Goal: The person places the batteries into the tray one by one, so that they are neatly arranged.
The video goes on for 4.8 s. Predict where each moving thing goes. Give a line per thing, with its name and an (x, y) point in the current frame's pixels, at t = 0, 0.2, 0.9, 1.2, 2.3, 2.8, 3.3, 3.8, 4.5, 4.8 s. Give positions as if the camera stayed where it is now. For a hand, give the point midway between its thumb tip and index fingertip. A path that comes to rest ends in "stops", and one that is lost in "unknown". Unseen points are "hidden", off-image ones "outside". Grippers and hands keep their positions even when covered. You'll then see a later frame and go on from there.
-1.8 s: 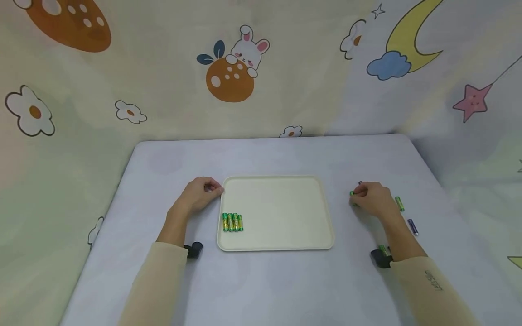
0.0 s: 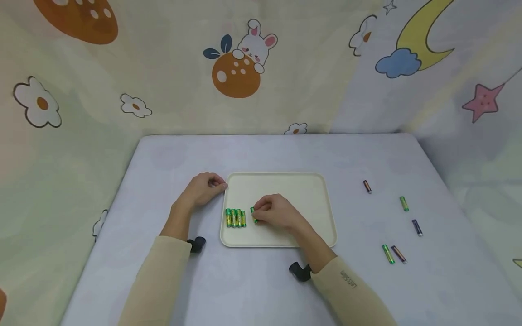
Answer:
right hand: (255, 215) (252, 217) (254, 214) (267, 210) (316, 205) (334, 203) (360, 199) (386, 194) (417, 189) (420, 190)

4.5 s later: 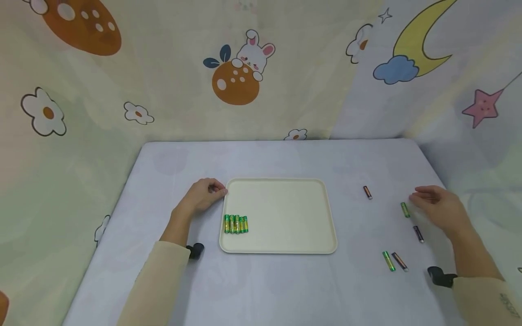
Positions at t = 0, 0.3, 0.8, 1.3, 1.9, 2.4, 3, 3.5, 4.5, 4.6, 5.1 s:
green and yellow battery: (405, 210) (405, 210) (405, 210) (400, 208) (357, 199) (323, 200) (276, 204) (255, 218) (250, 222) stops
right hand: (417, 195) (420, 196) (414, 201) (402, 205) (358, 195) (324, 196) (277, 202) (255, 216) (281, 214) (288, 214) (314, 214)

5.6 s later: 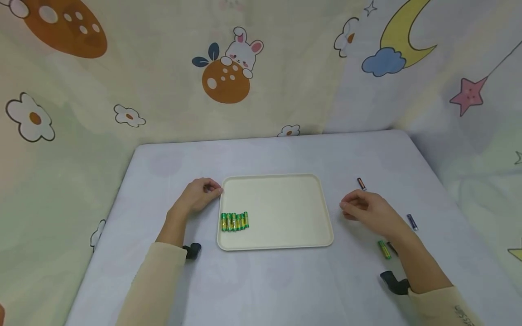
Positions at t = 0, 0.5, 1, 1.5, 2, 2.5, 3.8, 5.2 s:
green and yellow battery: (384, 250) (384, 250) (384, 250) (383, 249) (380, 247) (356, 229) (269, 216) (251, 219)
right hand: (345, 206) (369, 220) (387, 238) (384, 246) (381, 245) (357, 224) (269, 213) (280, 215)

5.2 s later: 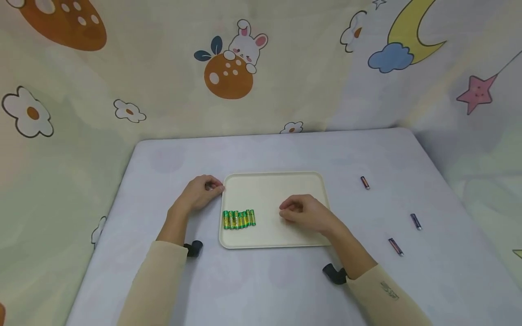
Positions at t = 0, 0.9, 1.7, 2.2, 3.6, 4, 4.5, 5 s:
dark purple battery: (396, 246) (396, 246) (396, 246) (396, 246) (366, 224) (342, 212) (306, 209) (271, 215)
right hand: (283, 214) (318, 219) (364, 224) (392, 233) (370, 228) (344, 214) (309, 212) (274, 217)

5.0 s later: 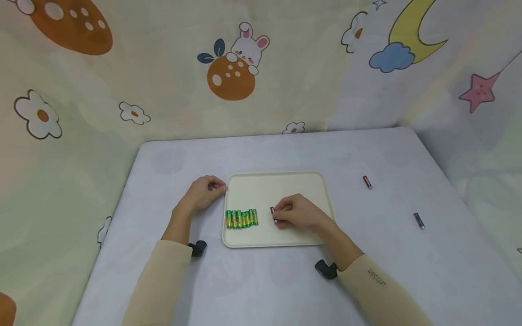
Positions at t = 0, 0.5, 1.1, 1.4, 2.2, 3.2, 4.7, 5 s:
dark purple battery: (273, 215) (260, 220) stops
dark purple battery: (419, 220) (419, 220) (419, 220) (419, 220) (419, 220) hidden (410, 214) (395, 208)
right hand: (276, 217) (266, 217) (280, 219) (300, 217) (341, 208) (405, 208) (415, 212) (399, 206)

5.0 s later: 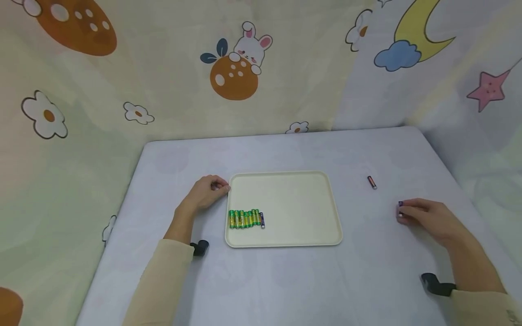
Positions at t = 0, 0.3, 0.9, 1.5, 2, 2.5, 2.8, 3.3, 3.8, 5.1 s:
dark purple battery: (400, 209) (376, 201) (324, 199) (284, 213) (269, 218) stops
right hand: (404, 207) (379, 201) (326, 200) (285, 215) (275, 215) (281, 215) (283, 212) (302, 207) (324, 199) (376, 174)

